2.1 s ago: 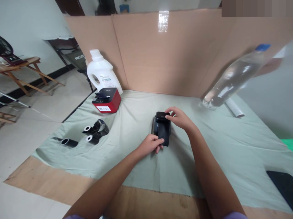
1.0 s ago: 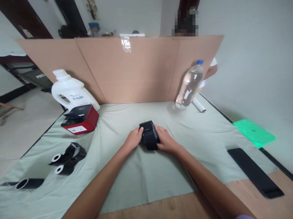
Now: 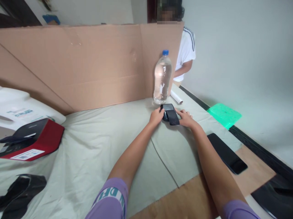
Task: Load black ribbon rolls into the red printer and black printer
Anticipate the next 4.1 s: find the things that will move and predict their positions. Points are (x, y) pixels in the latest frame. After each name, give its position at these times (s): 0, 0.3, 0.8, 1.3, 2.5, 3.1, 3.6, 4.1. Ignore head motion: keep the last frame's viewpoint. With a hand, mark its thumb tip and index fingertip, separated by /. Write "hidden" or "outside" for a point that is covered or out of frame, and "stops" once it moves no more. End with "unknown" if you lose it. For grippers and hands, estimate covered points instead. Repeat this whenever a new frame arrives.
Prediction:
red printer with black lid: (34, 140) (34, 140) (39, 137) (48, 134) (114, 138) stops
black ribbon roll with white core: hidden hidden hidden hidden hidden hidden (108, 136) (114, 132)
left hand: (164, 108)/(164, 108) (121, 120)/(124, 117) outside/(6, 142) (11, 146)/(19, 137) (97, 151)/(99, 145) (96, 146)/(98, 149) (94, 143)/(100, 136) (115, 136)/(117, 133)
right hand: (174, 121)/(173, 109) (174, 113)/(173, 106) unknown

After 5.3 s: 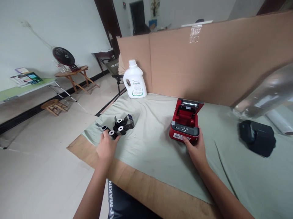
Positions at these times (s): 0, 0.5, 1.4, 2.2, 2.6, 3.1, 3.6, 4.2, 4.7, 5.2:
red printer with black lid: (185, 125) (185, 125) (187, 116) (187, 116) (187, 116) (187, 116) (193, 119) (190, 116) (190, 115) (196, 119)
black ribbon roll with white core: (122, 130) (122, 130) (183, 123) (186, 117) (184, 120) (183, 120) (185, 120) hidden hidden hidden
left hand: (118, 135)/(110, 131) (125, 130)/(121, 125) (182, 129)/(183, 129) (191, 139)/(186, 147) (202, 162)/(198, 166) (217, 211)/(215, 202) (178, 137)/(185, 135) (178, 140)/(187, 138) (179, 137)/(190, 134) (182, 124)/(191, 121)
right hand: (183, 135)/(196, 124) (183, 135)/(196, 124) (188, 126)/(181, 122) (188, 118)/(186, 119) (187, 121)/(187, 120) (188, 121)/(183, 120) (200, 105)/(199, 108) (196, 119)/(197, 113) (198, 116)/(196, 112) (202, 109)/(193, 112)

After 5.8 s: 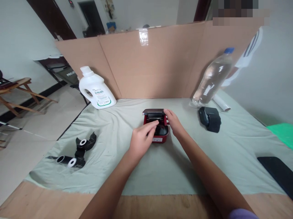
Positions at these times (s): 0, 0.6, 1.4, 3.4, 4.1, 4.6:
small black printer: (209, 119) (209, 119) (209, 119) (209, 119) (209, 119) (162, 124)
red printer with black lid: (156, 127) (155, 125) (156, 125) (101, 114) stops
left hand: (153, 127)/(160, 122) (143, 133)/(143, 131) (146, 122)/(145, 121) (84, 114)/(82, 111) (154, 147)/(156, 137) (150, 146)/(154, 139)
right hand: (164, 109)/(162, 110) (164, 121)/(162, 114) (165, 123)/(163, 114) (108, 122)/(112, 111) (201, 117)/(213, 108) (155, 126)/(162, 113)

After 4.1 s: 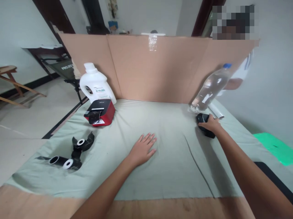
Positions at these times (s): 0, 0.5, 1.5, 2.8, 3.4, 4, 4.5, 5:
small black printer: (205, 125) (163, 127) (154, 131) stops
left hand: (155, 150)/(157, 139) (152, 149)/(155, 142) (147, 146)/(150, 132) (143, 139)/(148, 127) (142, 138)/(146, 127) (143, 137)/(147, 127) (142, 136)/(145, 125) (144, 130)/(148, 121)
right hand: (199, 122)/(210, 115) (157, 129)/(164, 116) (154, 132)/(160, 124) (162, 131)/(160, 126) (160, 131)/(160, 126) (160, 131)/(160, 125) (162, 130)/(159, 126) (163, 130)/(160, 125)

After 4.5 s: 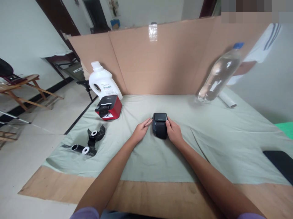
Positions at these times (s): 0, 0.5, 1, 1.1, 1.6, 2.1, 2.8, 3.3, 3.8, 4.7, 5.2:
black ribbon roll with white core: (89, 151) (89, 151) (89, 151) (89, 151) (89, 151) (89, 151) (89, 151) (82, 148) (144, 114) (160, 114) (159, 116)
black ribbon roll with white core: hidden hidden (160, 117) (161, 117) (160, 112) (113, 155) (103, 140) stops
left hand: (147, 127)/(151, 117) (149, 122)/(153, 113) (153, 114)/(157, 111) (156, 115)/(159, 115) (157, 115)/(162, 109) (118, 150)/(114, 147) (106, 142)/(101, 136) (87, 148)/(87, 150) (140, 104)/(141, 111) (161, 126)/(162, 134) (162, 127)/(162, 134)
right hand: (167, 121)/(164, 117) (168, 120)/(165, 116) (167, 120)/(165, 117) (167, 120)/(165, 117) (167, 120)/(165, 117) (167, 120)/(165, 117) (167, 120)/(166, 116) (167, 121)/(166, 116) (153, 112)/(148, 108) (163, 114)/(160, 113) (164, 117)/(160, 115)

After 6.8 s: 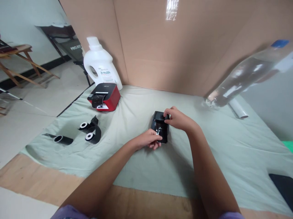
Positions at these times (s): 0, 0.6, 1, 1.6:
left hand: (162, 138)/(160, 147) (156, 117)/(151, 122) stops

